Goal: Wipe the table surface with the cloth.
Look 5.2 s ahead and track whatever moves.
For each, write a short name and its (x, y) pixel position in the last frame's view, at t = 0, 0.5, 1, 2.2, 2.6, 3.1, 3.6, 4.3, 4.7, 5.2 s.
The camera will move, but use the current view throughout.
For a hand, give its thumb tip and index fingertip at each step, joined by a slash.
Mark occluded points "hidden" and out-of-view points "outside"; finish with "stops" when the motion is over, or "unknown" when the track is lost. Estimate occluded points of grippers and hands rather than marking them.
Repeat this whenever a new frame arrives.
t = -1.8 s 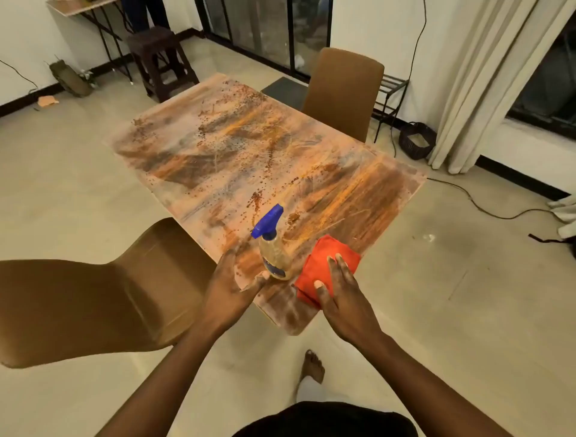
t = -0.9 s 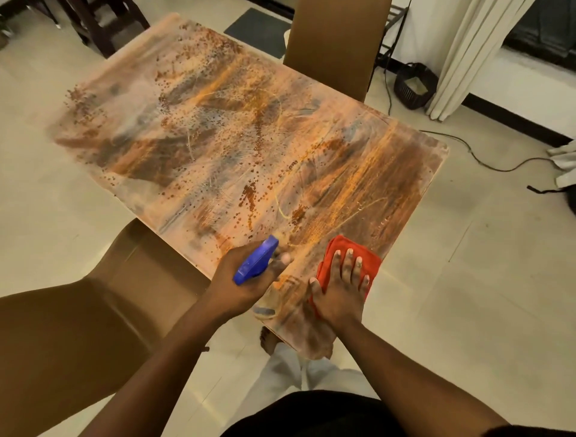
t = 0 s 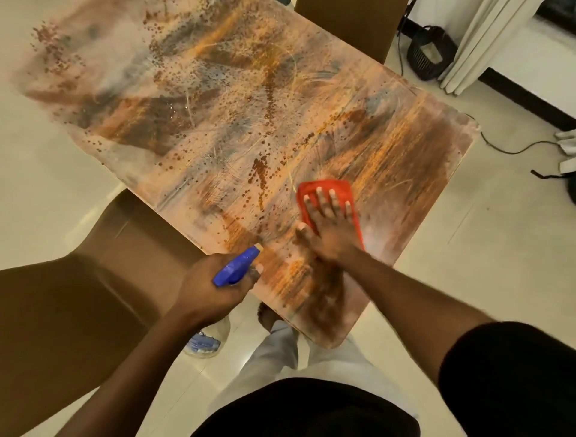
clear spray bottle with blue trigger head: (220, 305) (225, 292) (215, 291) (254, 265) (285, 246) (308, 221) (328, 202) (341, 201) (327, 201) (329, 201)
red cleaning cloth: (329, 216) (353, 267) (279, 231) (312, 305) (391, 236) (398, 137) (333, 234) (445, 106) (318, 149) (433, 159)
left hand: (258, 267)/(243, 282) (264, 253)/(253, 265) (252, 249)/(247, 264) (296, 226)/(285, 238) (314, 206)/(313, 220) (344, 174)/(324, 193) (364, 152)/(335, 184) (366, 159)/(357, 178) (347, 159)/(344, 177) (353, 155)/(343, 179)
right hand: (301, 224)/(310, 194) (345, 288)/(338, 260) (256, 246)/(252, 217) (299, 329)/(287, 302) (385, 255)/(380, 229) (374, 138)/(379, 119) (318, 256)/(302, 237) (423, 105)/(433, 87) (304, 173)/(293, 147) (416, 168)/(415, 148)

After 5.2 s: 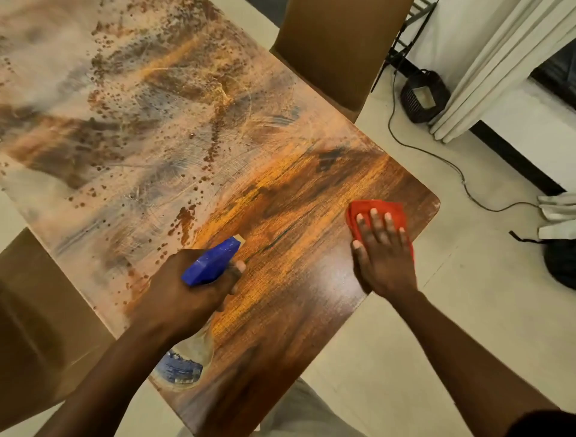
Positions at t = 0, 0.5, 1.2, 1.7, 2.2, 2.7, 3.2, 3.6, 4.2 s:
clear spray bottle with blue trigger head: (196, 315) (177, 241) (164, 203) (136, 181) (117, 190) (86, 247) (29, 304) outside outside
red cleaning cloth: (380, 236) (319, 152) (371, 217) (281, 116) (210, 214) (332, 200) (215, 175) (134, 285) (241, 253)
left hand: (240, 258)/(233, 279) (215, 180)/(210, 208) (210, 155)/(200, 177) (181, 135)/(175, 154) (162, 141)/(160, 171) (142, 207)/(135, 219) (90, 259)/(67, 284) (61, 314)/(44, 310) (18, 301)/(31, 319)
right hand: (360, 244)/(364, 218) (293, 152)/(298, 131) (348, 214)/(364, 192) (256, 113)/(271, 93) (181, 231)/(178, 205) (311, 196)/(325, 173) (192, 178)/(197, 155) (108, 310)/(101, 281) (221, 258)/(229, 227)

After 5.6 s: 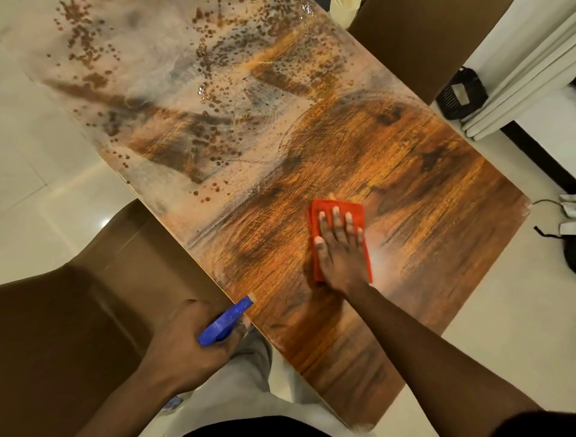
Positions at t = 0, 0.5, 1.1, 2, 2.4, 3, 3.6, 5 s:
clear spray bottle with blue trigger head: (193, 362) outside outside outside (139, 373) (109, 317) (138, 254) (142, 227)
red cleaning cloth: (340, 240) (315, 350) (367, 296) (357, 393) (271, 307) (194, 215) (348, 218) (318, 161)
left hand: (245, 321)/(226, 340) (274, 378)/(252, 387) (263, 436)/outside (227, 367)/(217, 395) (180, 302)/(167, 328) (147, 254)/(138, 268) (176, 202)/(164, 226) (185, 177)/(178, 192)
right hand: (320, 238)/(327, 212) (301, 375)/(292, 339) (335, 300)/(348, 265) (347, 427)/(331, 389) (256, 330)/(247, 297) (174, 234)/(169, 204) (328, 220)/(341, 197) (298, 150)/(312, 132)

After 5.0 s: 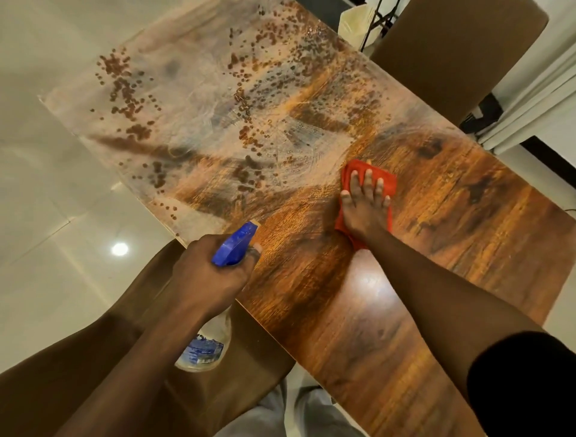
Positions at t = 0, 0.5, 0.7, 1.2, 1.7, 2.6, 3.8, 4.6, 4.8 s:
clear spray bottle with blue trigger head: (217, 300) (217, 300) (224, 306) (227, 291) (253, 204) (280, 209) (339, 153) (283, 215) (287, 236)
red cleaning cloth: (366, 201) (276, 269) (322, 293) (388, 202) (292, 263) (368, 135) (431, 119) (391, 230) (451, 187)
left hand: (259, 243)/(246, 256) (258, 242)/(244, 260) (267, 249)/(255, 262) (268, 234)/(253, 251) (300, 149)/(278, 176) (317, 160)/(305, 178) (376, 108)/(369, 106) (312, 166)/(310, 181) (315, 187)/(313, 205)
right hand: (345, 191)/(357, 171) (246, 291)/(237, 263) (309, 309)/(304, 278) (367, 192)/(381, 174) (270, 279)/(264, 252) (358, 124)/(360, 111) (413, 111)/(427, 98) (382, 249)/(376, 222) (435, 184)/(443, 164)

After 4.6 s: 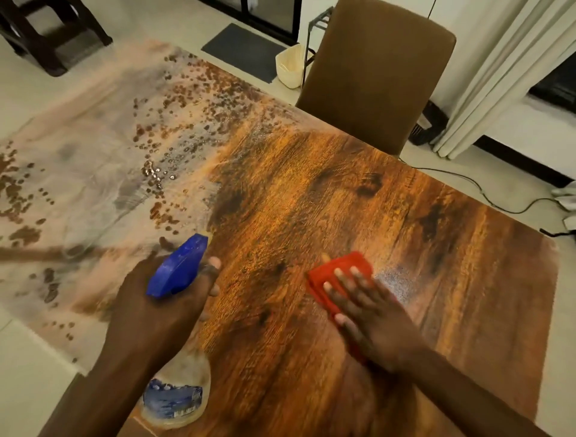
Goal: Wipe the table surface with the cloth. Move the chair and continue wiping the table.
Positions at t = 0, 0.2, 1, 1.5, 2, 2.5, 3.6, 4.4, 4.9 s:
clear spray bottle with blue trigger head: (176, 333) (174, 370) outside outside hidden hidden hidden outside outside
red cleaning cloth: (347, 290) (404, 227) (265, 404) outside outside outside outside outside outside
left hand: (213, 256)/(214, 275) (212, 290)/(220, 307) (182, 382)/(180, 406) outside unknown
right hand: (339, 317)/(329, 283) (385, 227)/(391, 201) outside/(227, 392) outside outside outside outside outside outside

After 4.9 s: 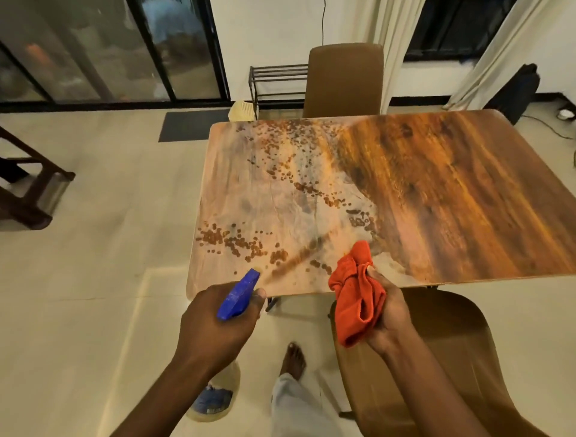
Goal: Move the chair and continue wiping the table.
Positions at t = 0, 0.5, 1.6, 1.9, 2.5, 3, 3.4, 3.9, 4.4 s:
clear spray bottle with blue trigger head: (224, 349) (248, 274) (227, 280) (226, 275) (246, 267) (253, 261) (252, 246) (255, 225) (234, 205)
red cleaning cloth: (356, 293) (345, 246) (430, 258) (363, 236) (369, 271) (388, 252) (309, 271) (408, 222) (279, 215)
left hand: (262, 285)/(251, 311) (275, 236)/(264, 257) (262, 249)/(252, 263) (261, 243)/(250, 259) (281, 238)/(267, 253) (287, 232)/(273, 249) (282, 213)/(270, 232) (286, 193)/(273, 213) (262, 183)/(254, 192)
right hand: (362, 271)/(349, 258) (355, 224)/(360, 219) (414, 252)/(429, 243) (343, 234)/(356, 216) (359, 282)/(362, 262) (368, 246)/(383, 235) (301, 287)/(293, 266) (392, 215)/(405, 208) (261, 227)/(261, 212)

